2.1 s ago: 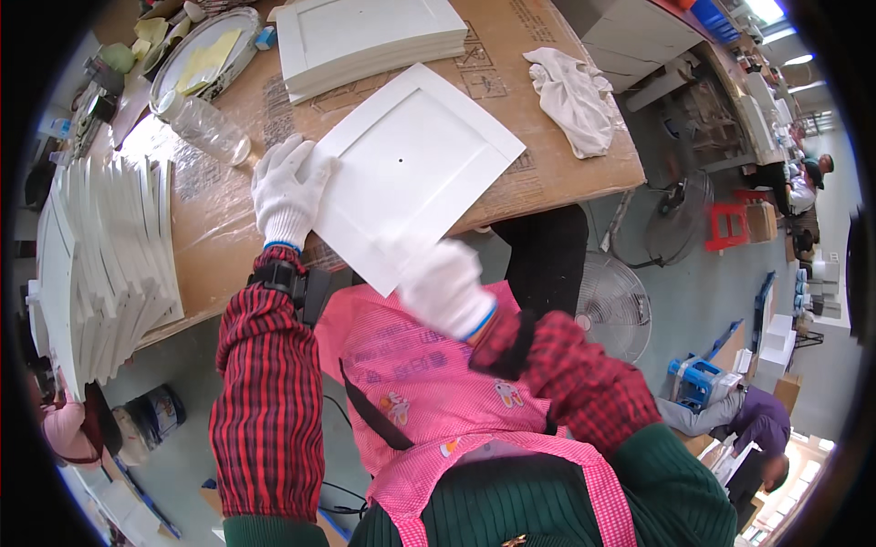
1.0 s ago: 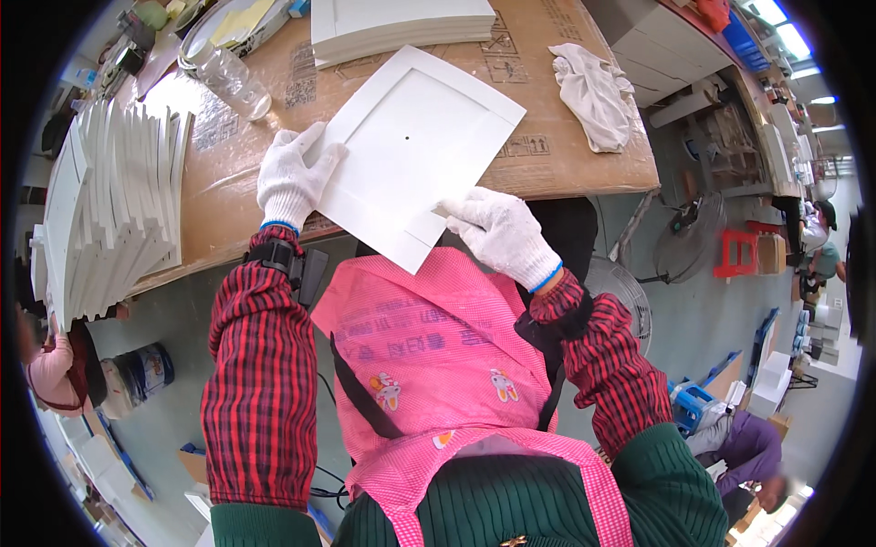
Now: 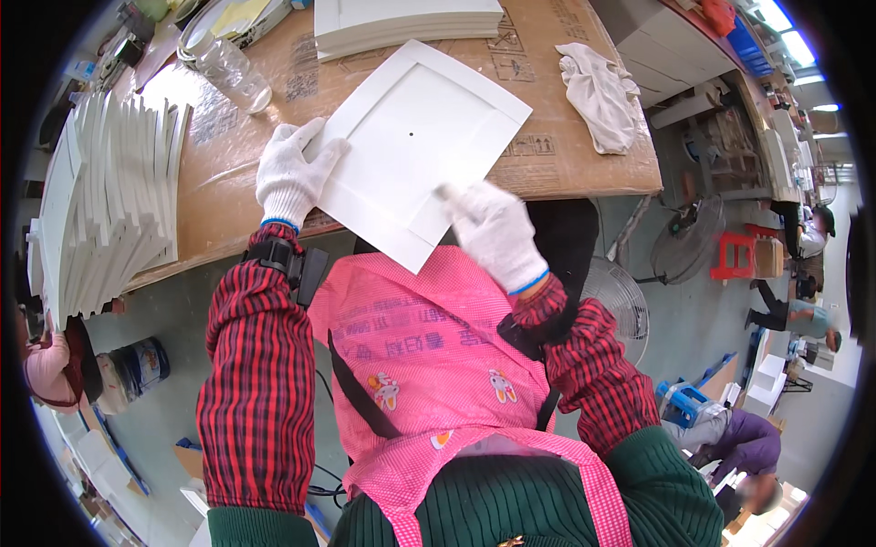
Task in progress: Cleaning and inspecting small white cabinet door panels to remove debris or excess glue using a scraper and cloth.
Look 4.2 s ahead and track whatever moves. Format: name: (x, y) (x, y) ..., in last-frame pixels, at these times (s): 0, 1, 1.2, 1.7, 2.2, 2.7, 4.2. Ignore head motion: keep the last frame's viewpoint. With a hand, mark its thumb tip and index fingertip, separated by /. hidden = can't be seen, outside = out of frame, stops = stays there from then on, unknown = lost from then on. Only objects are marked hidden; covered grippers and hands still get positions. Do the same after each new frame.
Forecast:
white cabinet door panel: (412, 142) (412, 144) (414, 141) (415, 142) (410, 145) (416, 140) (431, 144)
small metal scraper: (443, 193) (419, 224) (449, 177) (441, 191) (412, 245) (466, 182) hidden
left hand: (344, 145)/(317, 125) (342, 146)/(316, 127) (343, 146)/(316, 127) (342, 145)/(315, 127) (342, 145)/(316, 127) (343, 144)/(318, 127) (381, 119)/(356, 85)
right hand: (451, 211)/(442, 191) (438, 223)/(433, 201) (448, 195)/(447, 182) (449, 203)/(445, 184) (437, 236)/(429, 218) (460, 209)/(458, 204) (495, 224)/(482, 204)

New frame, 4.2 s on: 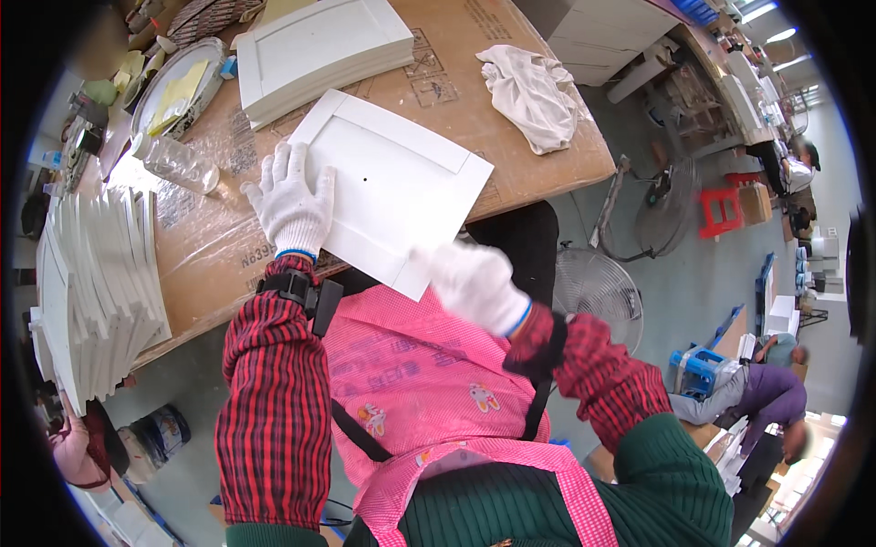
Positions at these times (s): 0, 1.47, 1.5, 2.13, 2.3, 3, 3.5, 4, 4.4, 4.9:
right hand: (445, 252)/(427, 235) (485, 157)/(481, 146) (481, 162)/(476, 150) (483, 166)/(481, 154) (481, 165)/(479, 151) (470, 184)/(466, 171) (451, 246)/(437, 229) (460, 221)/(449, 206) (434, 270)/(416, 253) (423, 283)/(405, 262)

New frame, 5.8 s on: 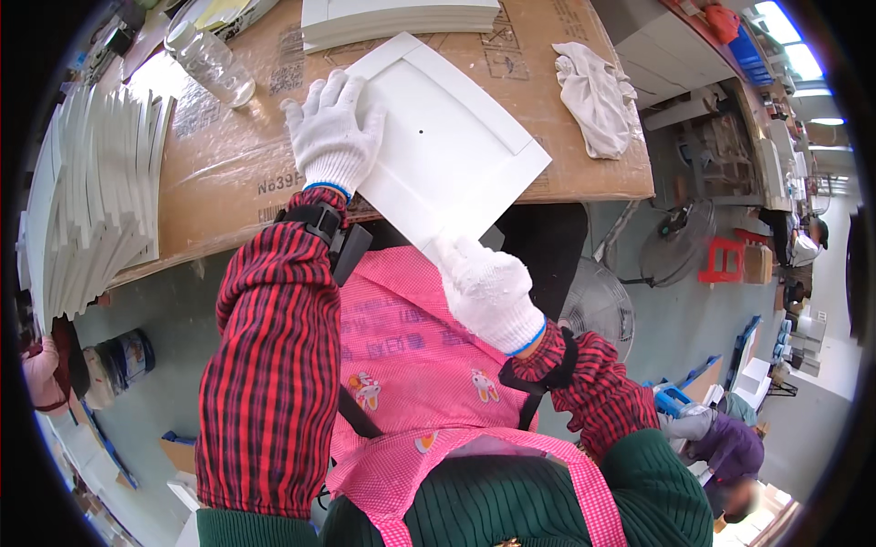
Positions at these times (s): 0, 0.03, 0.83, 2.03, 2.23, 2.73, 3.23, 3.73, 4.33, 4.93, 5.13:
white cabinet door panel: (426, 138) (426, 139) (430, 137) (420, 139) (425, 140) (400, 124) (398, 131) stops
left hand: (375, 107)/(356, 76) (376, 108)/(356, 76) (376, 107)/(360, 75) (372, 102)/(357, 74) (375, 94)/(355, 67) (328, 170)/(283, 142) (329, 146)/(305, 105) (330, 146)/(309, 104) (328, 149)/(308, 108) (358, 150)/(328, 111) (351, 144)/(319, 105)
right hand: (451, 264)/(443, 242) (449, 266)/(444, 246) (452, 253)/(438, 227) (497, 222)/(491, 212) (419, 325)/(402, 309) (565, 231)/(573, 214) (524, 129)/(522, 115) (524, 144)/(522, 123) (343, 284)/(344, 279) (540, 150)/(535, 127) (491, 167)/(485, 145)

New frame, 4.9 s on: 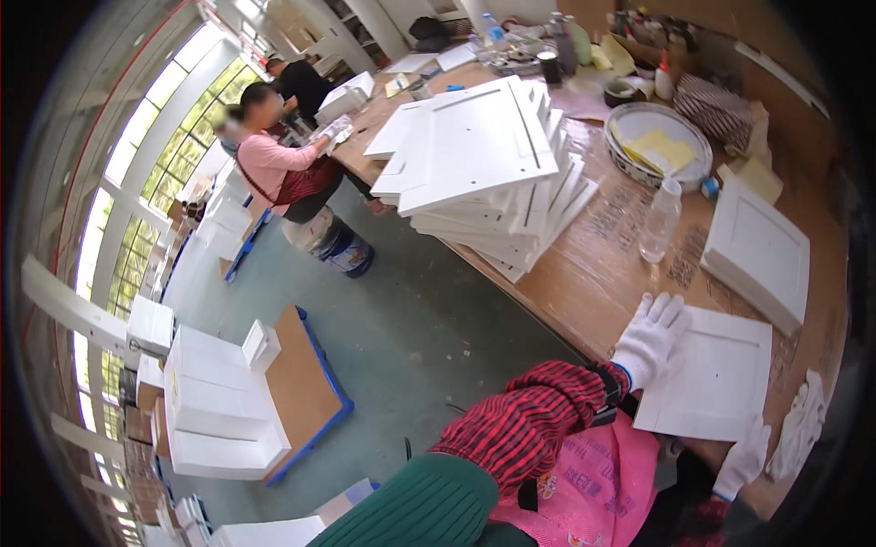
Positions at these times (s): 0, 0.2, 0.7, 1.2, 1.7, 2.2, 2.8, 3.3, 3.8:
right hand: (751, 438)/(762, 419) (722, 429)/(732, 411) (683, 429)/(688, 416) (764, 424)/(772, 414) (639, 421)/(648, 401) (755, 422)/(760, 414) (777, 415)/(776, 419) (775, 411)/(779, 407) (774, 411)/(778, 407)

